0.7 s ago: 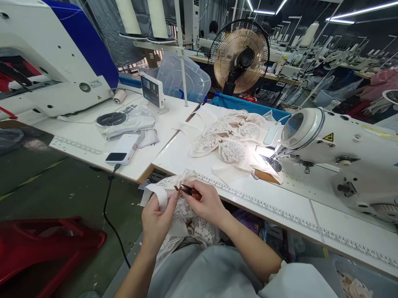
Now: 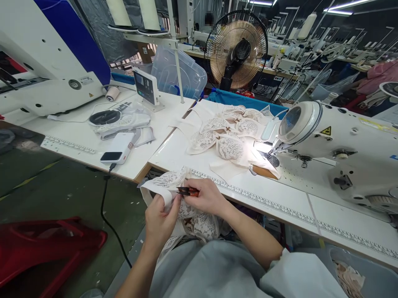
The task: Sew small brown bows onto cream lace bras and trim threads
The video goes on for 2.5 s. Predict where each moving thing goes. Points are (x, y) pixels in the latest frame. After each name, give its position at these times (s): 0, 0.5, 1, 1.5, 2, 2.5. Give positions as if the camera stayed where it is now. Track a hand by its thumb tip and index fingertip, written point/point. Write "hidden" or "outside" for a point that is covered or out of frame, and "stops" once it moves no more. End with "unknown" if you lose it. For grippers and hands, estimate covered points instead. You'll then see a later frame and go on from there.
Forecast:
cream lace bra: (180, 201) (184, 202) (187, 203) (188, 202) (196, 222) (196, 222)
orange thread snips: (188, 191) (195, 186) (195, 188) (201, 186) (204, 181) (228, 174)
small brown bow: (178, 192) (182, 189) (184, 189) (186, 187) (190, 189) (193, 196)
left hand: (181, 196)/(180, 193) (183, 192)/(180, 190) (183, 191)/(183, 189) (179, 190)/(180, 189) (182, 194)/(179, 181) (191, 193)/(191, 204)
right hand: (186, 196)/(186, 197) (187, 192)/(189, 192) (190, 193)/(187, 192) (190, 188)/(194, 189) (194, 185)/(197, 187) (219, 174)/(222, 181)

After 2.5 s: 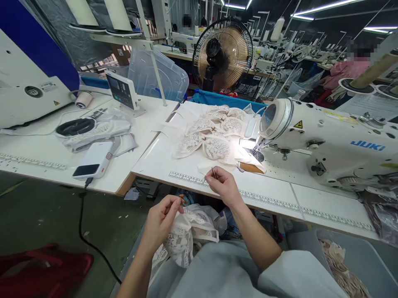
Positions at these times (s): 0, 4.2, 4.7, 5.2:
cream lace bra: (190, 230) (270, 264) (302, 266) (266, 199)
orange thread snips: (215, 175) outside (317, 268) (293, 193)
cream lace bra: (218, 148) (218, 148) (213, 145) (224, 121)
right hand: (205, 176)/(210, 182) outside/(336, 287) (316, 268)/(304, 261) (292, 190)/(279, 188)

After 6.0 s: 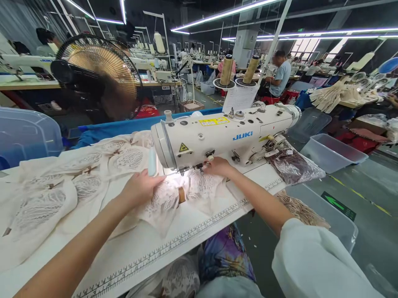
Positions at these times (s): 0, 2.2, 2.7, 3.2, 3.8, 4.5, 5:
cream lace bra: (183, 189) hidden hidden hidden (184, 177) (184, 180) (184, 180)
right hand: (203, 172)/(203, 168) (276, 158)/(279, 156) (281, 158)/(282, 157) (279, 167)/(275, 167) (184, 183)/(185, 184) (188, 180)/(188, 184) (191, 181)/(189, 182)

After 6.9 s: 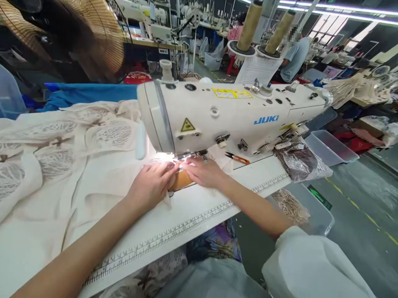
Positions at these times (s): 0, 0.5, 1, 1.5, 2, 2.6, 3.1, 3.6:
right hand: (188, 170)/(183, 165) (191, 165)/(185, 165) (192, 166)/(184, 164) (189, 165)/(183, 162) (192, 159)/(184, 158) (190, 158)/(183, 157) (190, 158)/(185, 159) (191, 161)/(184, 162)

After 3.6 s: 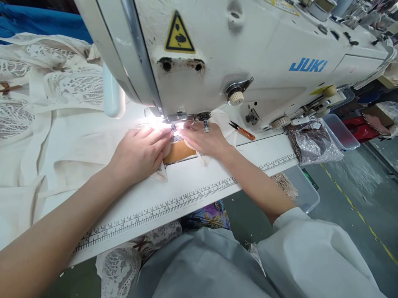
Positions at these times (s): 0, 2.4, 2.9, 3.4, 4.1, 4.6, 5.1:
left hand: (166, 148)/(177, 136) (164, 145)/(172, 136) (158, 143)/(168, 138) (160, 143)/(169, 137) (164, 146)/(174, 136) stops
right hand: (188, 131)/(180, 133) (187, 135)/(185, 140) (186, 137)/(179, 134) (190, 132)/(186, 137) (188, 134)/(187, 140) (190, 134)/(189, 140) (192, 134)/(186, 138)

